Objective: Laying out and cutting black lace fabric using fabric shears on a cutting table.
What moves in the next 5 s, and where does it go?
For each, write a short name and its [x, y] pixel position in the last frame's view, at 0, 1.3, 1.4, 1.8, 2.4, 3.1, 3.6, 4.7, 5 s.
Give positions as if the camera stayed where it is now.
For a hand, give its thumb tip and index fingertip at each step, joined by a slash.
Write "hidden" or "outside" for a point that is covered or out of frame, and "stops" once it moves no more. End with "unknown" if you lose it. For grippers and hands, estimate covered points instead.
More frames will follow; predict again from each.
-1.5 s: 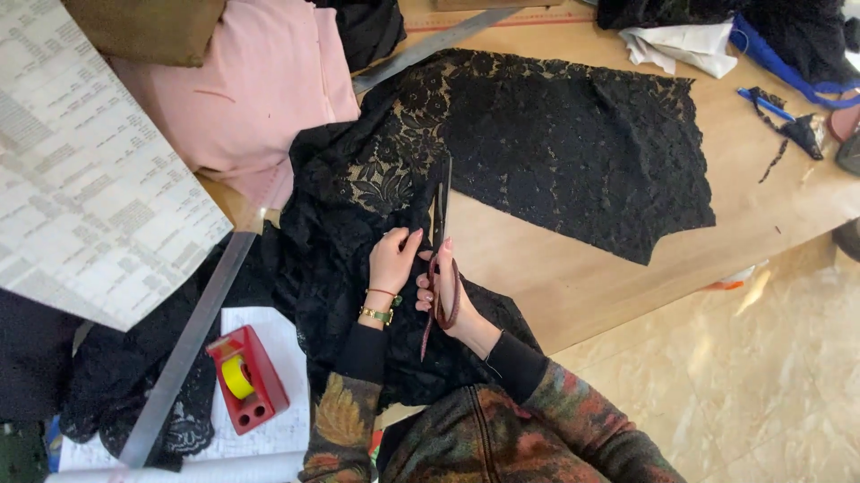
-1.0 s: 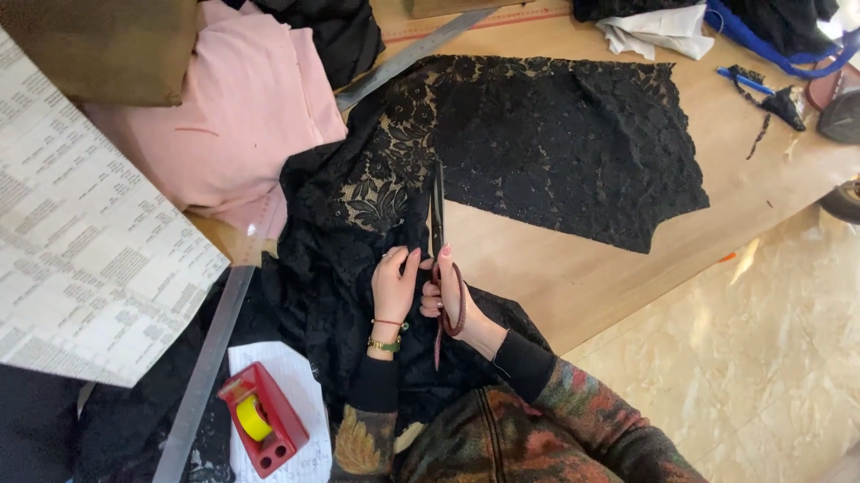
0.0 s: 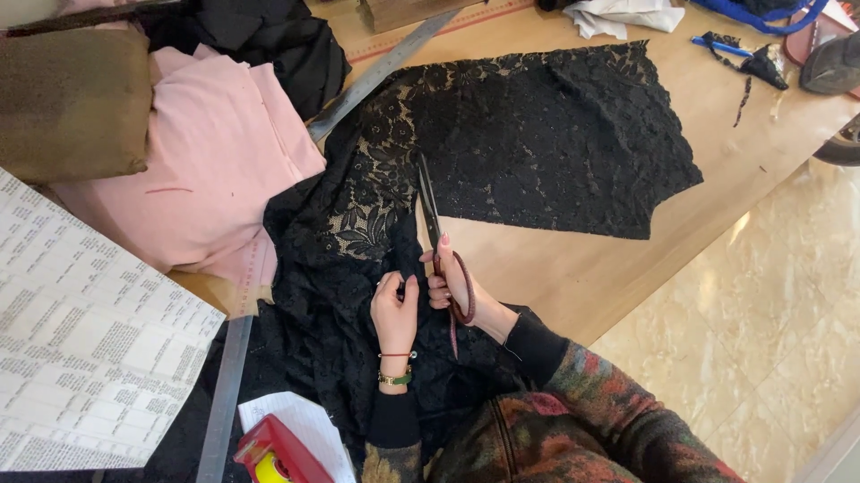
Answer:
fabric shears with dark red handles: [437, 246] [428, 185] [428, 185] [429, 177] [433, 176] [613, 264] [655, 234] [573, 104] [555, 106]
large black lace fabric: [343, 275] [341, 278] [341, 278] [342, 279] [345, 280] [353, 288] [362, 288] [382, 317] [382, 317]
left hand: [410, 279]/[407, 292] [407, 279]/[401, 293] [407, 279]/[401, 294] [408, 280]/[401, 292] [409, 279]/[402, 292] [368, 266]/[366, 276] [435, 169]/[428, 168] [516, 182]/[487, 173] [515, 182]/[487, 172]
right hand: [446, 233]/[420, 260] [434, 174]/[407, 205] [432, 173]/[407, 205] [433, 166]/[409, 199] [444, 162]/[414, 195] [632, 271]/[580, 281] [672, 242]/[620, 258] [577, 100]/[551, 116] [554, 101]/[533, 114]

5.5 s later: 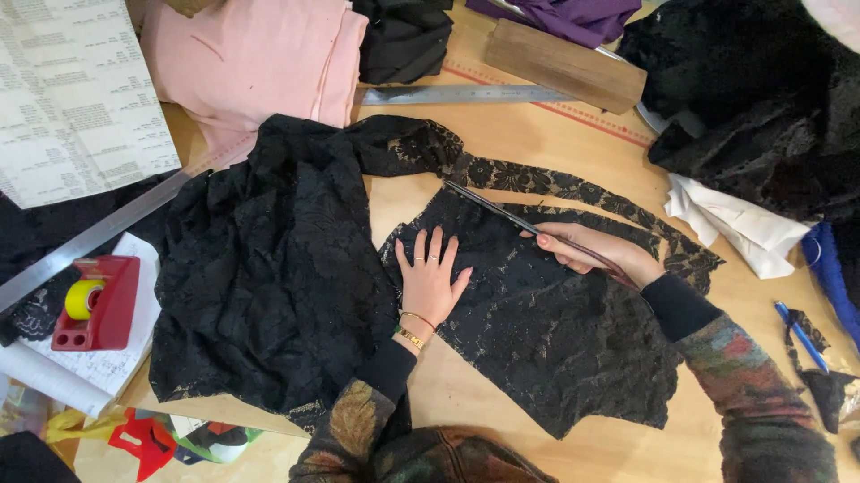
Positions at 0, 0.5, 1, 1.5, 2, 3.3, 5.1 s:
fabric shears with dark red handles: [537, 233] [687, 349] [742, 392] [727, 393] [721, 398] stops
large black lace fabric: [271, 268] [271, 268] [271, 268] [285, 275] [283, 242] [380, 273] [568, 32]
cut black lace panel: [548, 322] [547, 310] [599, 332] stops
left hand: [469, 268]/[455, 238] [466, 260]/[453, 240] [509, 361]/[515, 322] [341, 372]/[285, 343] [336, 311]/[317, 290] [297, 326]/[294, 299] [283, 324]/[267, 296]
right hand: [535, 234]/[527, 231] [659, 363]/[686, 351] [710, 405]/[747, 406] [701, 404]/[742, 402] [614, 412]/[652, 402] [409, 383]/[420, 346] [529, 20]/[551, 4]

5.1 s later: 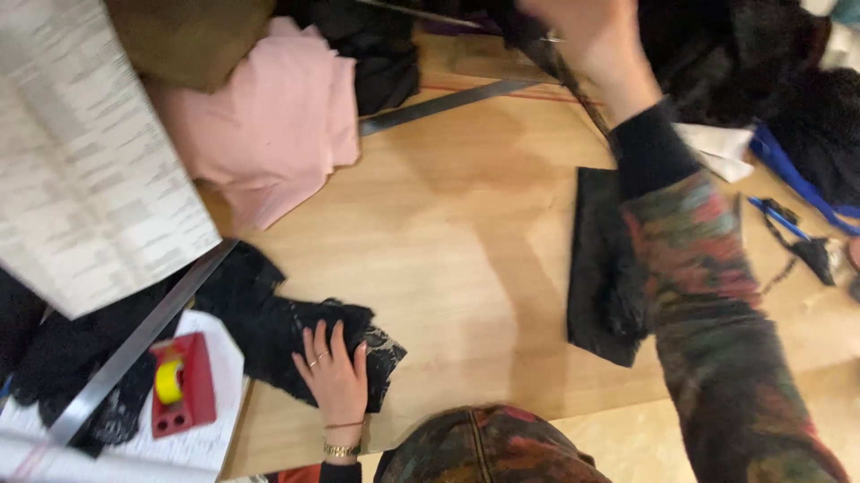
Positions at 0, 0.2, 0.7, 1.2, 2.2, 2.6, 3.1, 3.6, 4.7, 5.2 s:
fabric shears with dark red handles: [744, 281] [744, 281] [744, 281] [744, 281] [744, 281] [744, 281] [760, 245] [767, 225] [801, 251] [801, 251]
large black lace fabric: [527, 27] [489, 17] stops
cut black lace panel: [601, 268] [601, 268] [607, 275] [526, 348] outside hidden hidden hidden hidden hidden
sheer black fabric: [820, 134] [820, 134] [820, 134] [820, 134] [820, 134] [820, 134] [820, 134] [820, 134] [848, 127] [660, 219]
left hand: [362, 344]/[339, 324] [365, 342]/[339, 322] [477, 345]/[458, 310] [524, 359]/[508, 335] outside [393, 338]/[371, 301] [543, 347]/[529, 300] [557, 330]/[529, 286] [562, 343]/[529, 295] [541, 335]/[523, 296]
right hand: [523, 17]/[541, 0] [524, 183]/[559, 133] [582, 317]/[584, 293] [544, 352]/[534, 325] [519, 331]/[516, 312] [548, 312]/[555, 294] [728, 268]/[753, 249] [735, 256]/[750, 235] outside [617, 349]/[604, 319]

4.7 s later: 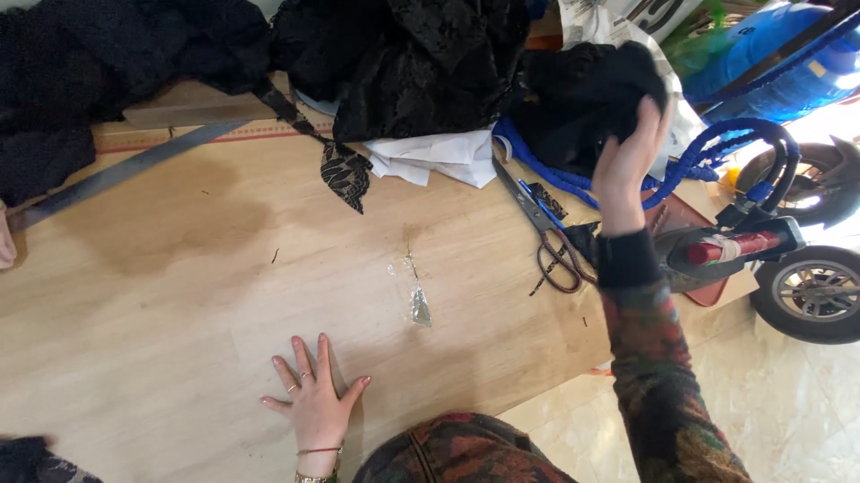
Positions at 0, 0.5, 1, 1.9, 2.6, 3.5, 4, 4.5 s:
sheer black fabric: [585, 101] [439, 228] [446, 227] [381, 250] [364, 290] [364, 321] [385, 330] [368, 312]
left hand: [369, 380]/[321, 337] [337, 379]/[305, 343] [305, 360]/[298, 342] [321, 335]/[289, 313] outside [378, 374]/[380, 351] unknown
right hand: [631, 130]/[641, 98] [390, 385]/[369, 357] [439, 313]/[437, 260] [467, 224]/[467, 212] [433, 299]/[435, 267] [378, 392]/[391, 354] [540, 264]/[515, 251] [493, 301]/[442, 272]

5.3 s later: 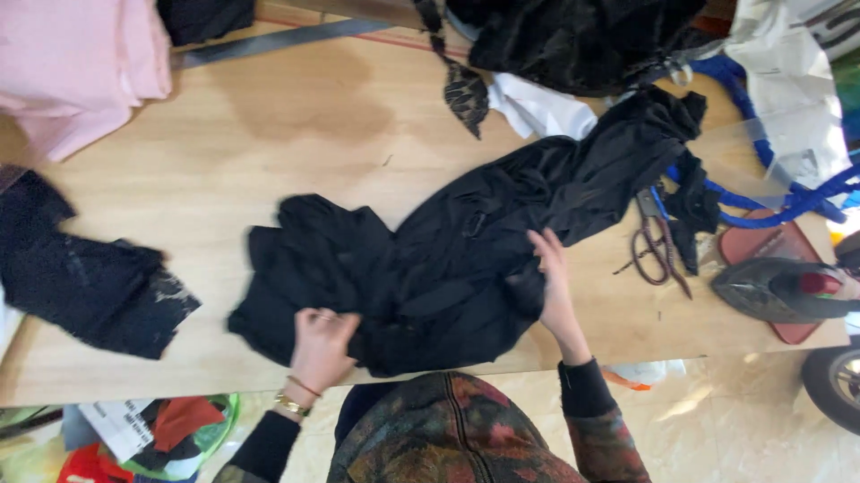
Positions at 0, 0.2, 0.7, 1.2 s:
sheer black fabric: [443, 268] [443, 287] [437, 181] [375, 65]
left hand: [352, 353]/[357, 325] [361, 388]/[372, 371] [191, 97]/[208, 71] outside
right hand: [510, 280]/[525, 240] [494, 316]/[461, 303] [558, 130]/[569, 125] unknown

